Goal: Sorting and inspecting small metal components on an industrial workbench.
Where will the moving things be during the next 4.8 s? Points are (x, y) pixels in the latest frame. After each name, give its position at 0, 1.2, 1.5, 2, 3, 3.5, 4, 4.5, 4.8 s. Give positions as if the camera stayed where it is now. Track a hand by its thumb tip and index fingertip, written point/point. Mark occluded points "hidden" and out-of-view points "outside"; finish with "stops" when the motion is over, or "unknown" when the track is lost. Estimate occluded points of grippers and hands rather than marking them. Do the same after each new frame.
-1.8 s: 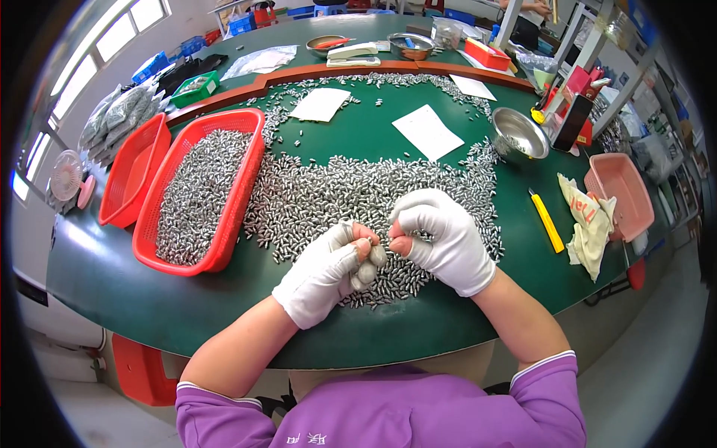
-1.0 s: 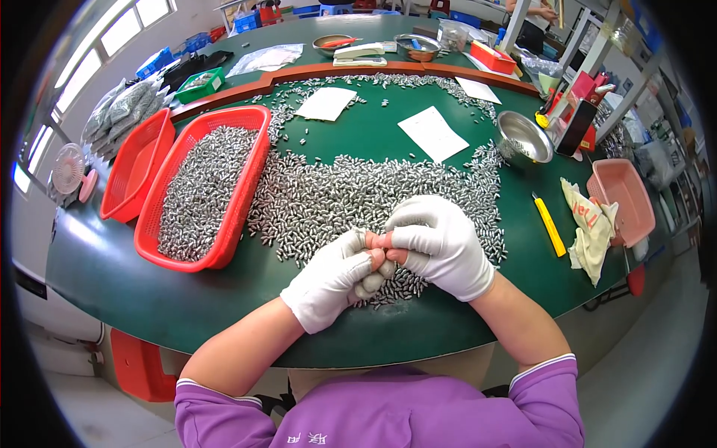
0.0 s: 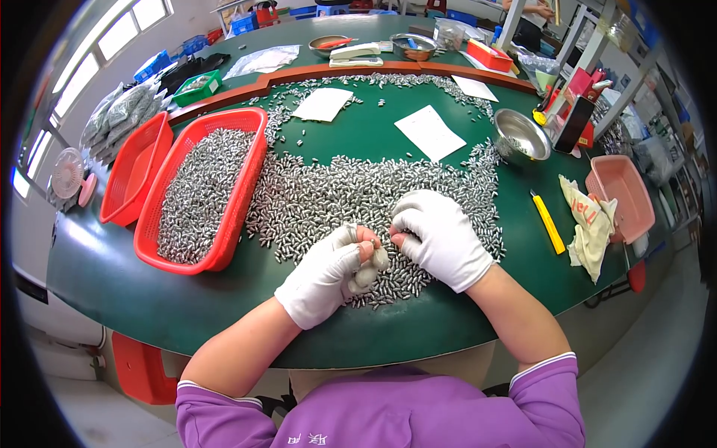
yellow utility knife: (547, 223) (547, 223) (547, 223) (547, 223) (481, 333) (434, 351) (432, 350) (452, 336) (549, 233)
handful of small silver metal pellets: (376, 245) (376, 244) (375, 243) (387, 271) (406, 315) (400, 318) (398, 318) hidden hidden
left hand: (369, 244)/(373, 241) (375, 242)/(379, 246) (374, 241)/(378, 245) (356, 235)/(355, 235) (401, 321)/(398, 312) (392, 322)/(390, 316) (388, 321)/(387, 317) (390, 317)/(388, 313) (374, 240)/(368, 239)
right hand: (399, 241)/(401, 231) (390, 255)/(388, 239) (389, 255)/(386, 239) (442, 182)/(442, 165) (477, 355)/(491, 312) (440, 376)/(443, 337) (440, 377)/(442, 335) (460, 359)/(457, 319) (552, 257)/(550, 226)

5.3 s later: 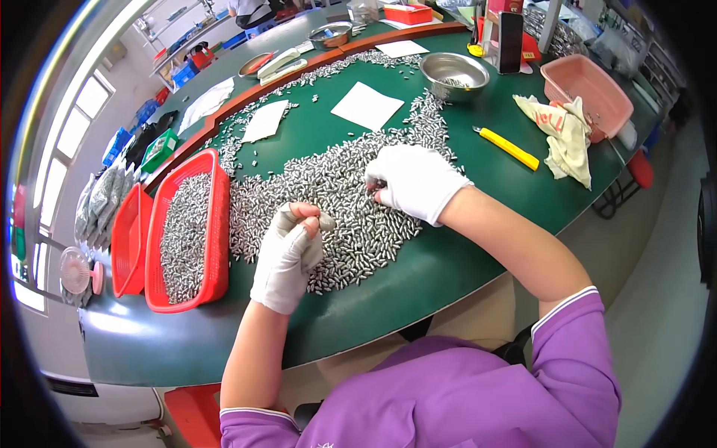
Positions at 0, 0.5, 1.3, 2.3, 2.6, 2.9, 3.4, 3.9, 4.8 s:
left hand: (313, 220)/(311, 211) (320, 227)/(322, 221) (332, 230)/(341, 228) (320, 236)/(317, 233) (315, 234)/(310, 228) (312, 234)/(309, 231) (319, 226)/(313, 229) stops
right hand: (378, 196)/(377, 187) (376, 176)/(369, 168) (345, 227)/(339, 216) (334, 239)/(330, 222) (333, 239)/(328, 221) (332, 237)/(332, 222) stops

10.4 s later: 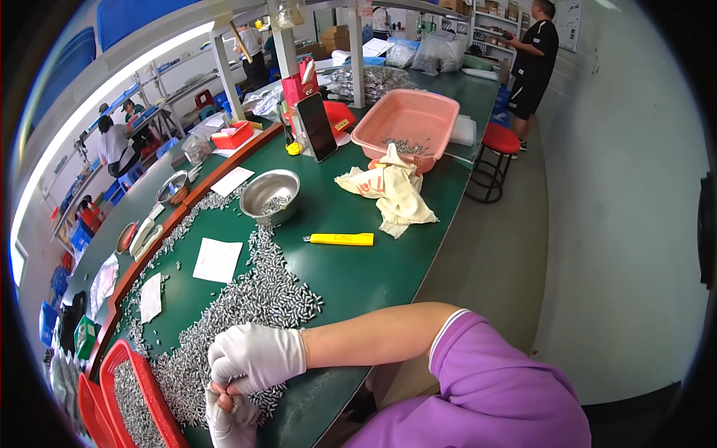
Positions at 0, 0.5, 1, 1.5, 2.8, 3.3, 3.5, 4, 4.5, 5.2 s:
left hand: (221, 396)/(221, 384) (220, 395)/(222, 382) (223, 395)/(225, 388) (226, 396)/(227, 392) (226, 396)/(226, 391) (227, 397)/(227, 393) (226, 396)/(227, 392) (225, 396)/(226, 392) (223, 389)/(234, 387) (233, 390)/(236, 391)
right hand: (235, 392)/(230, 385) (237, 395)/(229, 385) (239, 392)/(227, 384) (241, 393)/(227, 386) (239, 392)/(227, 385) (241, 392)/(227, 386) (242, 393)/(227, 387) (241, 392)/(227, 384) (242, 385)/(232, 376) (305, 261)/(293, 243)

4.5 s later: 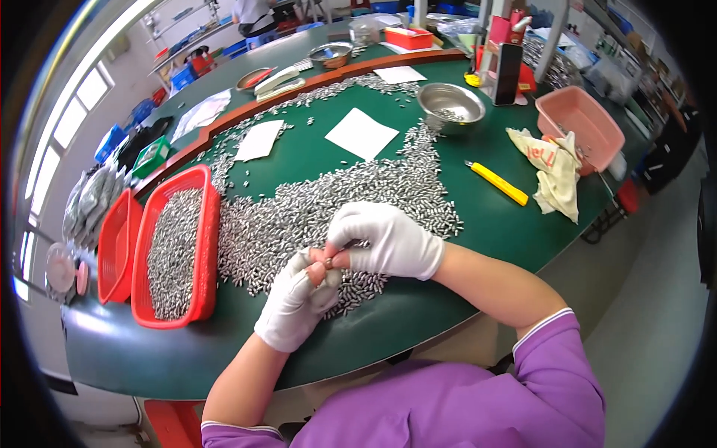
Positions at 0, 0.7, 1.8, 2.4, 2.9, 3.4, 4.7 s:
yellow utility knife: (497, 184) (492, 181) (443, 332) (419, 338) (419, 337) (496, 249) (500, 183)
handful of small silver metal pellets: (328, 262) hidden hidden (384, 317) (384, 317) hidden (334, 249)
left hand: (319, 262)/(326, 266) (324, 268)/(322, 271) (371, 323)/(366, 320) (375, 324)/(372, 320) (376, 325)/(371, 324) (362, 307)/(358, 304) (322, 250)/(333, 255)
right hand: (337, 267)/(334, 252) (466, 181)/(464, 159) (451, 354)/(441, 316) (437, 359)/(420, 322) (436, 360)/(417, 321) (498, 272)/(496, 224) (342, 255)/(340, 239)

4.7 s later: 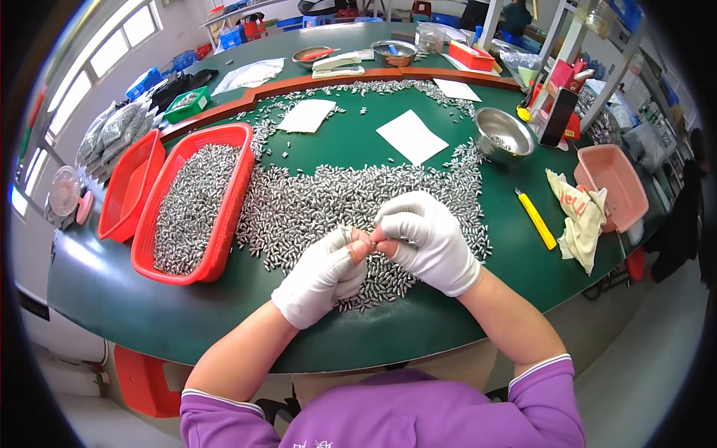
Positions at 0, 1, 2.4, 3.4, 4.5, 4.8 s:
handful of small silver metal pellets: (372, 243) (350, 237) (372, 250) (366, 249) (326, 238) hidden
left hand: (362, 240)/(368, 248) (344, 230)/(358, 242) (372, 252)/(365, 249) (357, 242)/(365, 249) (320, 231)/(335, 233) (323, 236)/(343, 237)
right hand: (377, 251)/(381, 234) (404, 223)/(402, 215) (376, 257)/(374, 240) (375, 255)/(372, 239) (369, 249)/(374, 237) (368, 258)/(368, 249)

